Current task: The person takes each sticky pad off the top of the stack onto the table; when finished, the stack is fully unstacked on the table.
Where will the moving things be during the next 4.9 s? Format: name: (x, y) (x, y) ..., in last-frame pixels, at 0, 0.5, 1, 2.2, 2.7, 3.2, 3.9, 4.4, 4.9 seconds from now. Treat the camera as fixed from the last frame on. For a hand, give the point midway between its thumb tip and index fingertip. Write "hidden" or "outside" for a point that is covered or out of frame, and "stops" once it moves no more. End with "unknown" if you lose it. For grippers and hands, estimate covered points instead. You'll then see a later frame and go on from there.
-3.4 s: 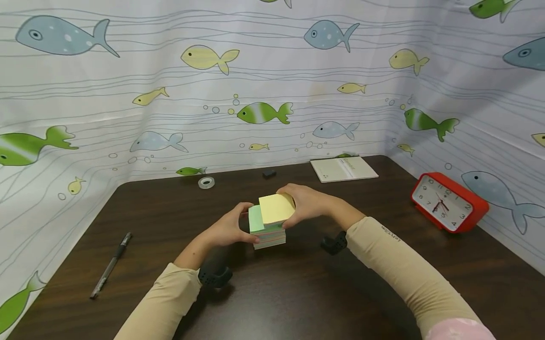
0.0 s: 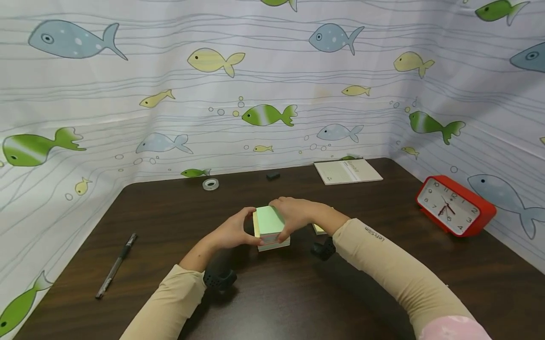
green sticky note pad: (270, 220) (280, 216) (294, 211) (340, 209) (352, 210) (356, 215) stops
right hand: (267, 224) (278, 221) (292, 213) (342, 213) (355, 213) (349, 208) (298, 211) (263, 221) (259, 225)

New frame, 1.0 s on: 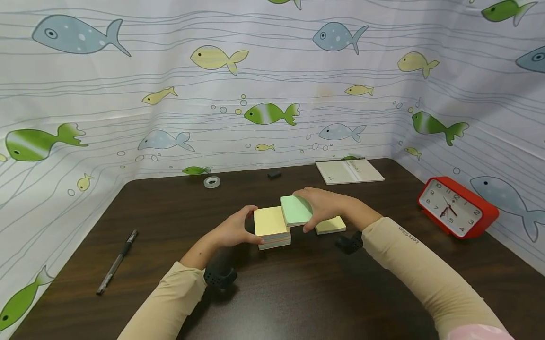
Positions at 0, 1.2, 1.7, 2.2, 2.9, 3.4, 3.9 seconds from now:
green sticky note pad: (296, 211) (343, 209) (355, 210) (359, 215) stops
right hand: (294, 212) (343, 213) (356, 213) (350, 208) (299, 210) (264, 220) (260, 224)

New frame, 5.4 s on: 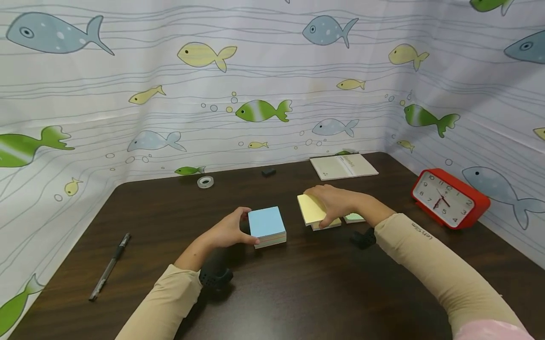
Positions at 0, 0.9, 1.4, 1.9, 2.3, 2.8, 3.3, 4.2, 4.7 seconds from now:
yellow sticky note pad: (312, 209) (352, 204) (367, 204) (380, 202) stops
right hand: (307, 211) (350, 206) (366, 205) (380, 204) (379, 201) (339, 194) (291, 208) (258, 223) (265, 221)

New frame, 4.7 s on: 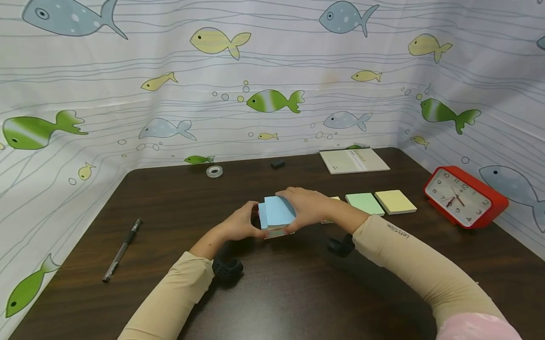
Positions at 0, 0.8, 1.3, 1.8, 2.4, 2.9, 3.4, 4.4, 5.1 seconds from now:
blue sticky note pad: (279, 211) (284, 256) (287, 261) stops
blue sticky note pad: (263, 216) (263, 216) (263, 216) (263, 216) (263, 216) (271, 214) (274, 212) (301, 215) (320, 222)
right hand: (275, 213) (278, 258) (273, 242) (276, 211) (268, 213) (267, 217) (269, 215) (295, 218) (315, 226)

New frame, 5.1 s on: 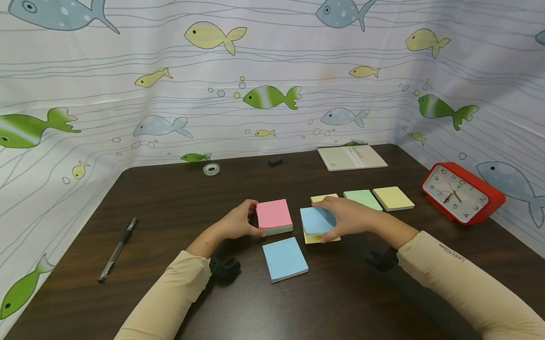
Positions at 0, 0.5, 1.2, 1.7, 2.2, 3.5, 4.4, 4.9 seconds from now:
blue sticky note pad: (318, 221) (334, 235) (338, 244) stops
pink sticky note pad: (273, 213) (273, 213) (273, 213) (273, 213) (273, 215) (273, 213) (287, 216) (308, 218)
right hand: (313, 224) (329, 238) (324, 232) (296, 218) (276, 217) (269, 216) (284, 218) (305, 220)

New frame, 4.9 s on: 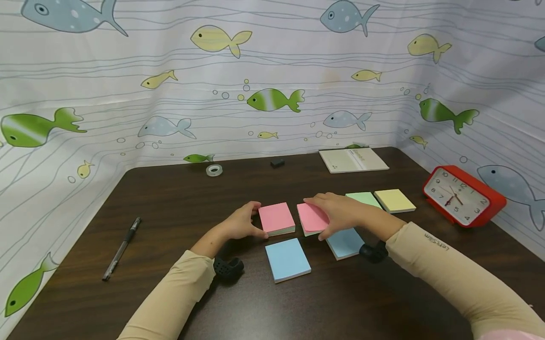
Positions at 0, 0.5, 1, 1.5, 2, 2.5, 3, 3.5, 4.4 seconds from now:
pink sticky note pad: (313, 218) (333, 224) (352, 227) (373, 233) (388, 235) stops
right hand: (308, 221) (326, 226) (344, 231) (367, 235) (380, 237) (373, 228) (347, 218) (317, 213) (274, 217)

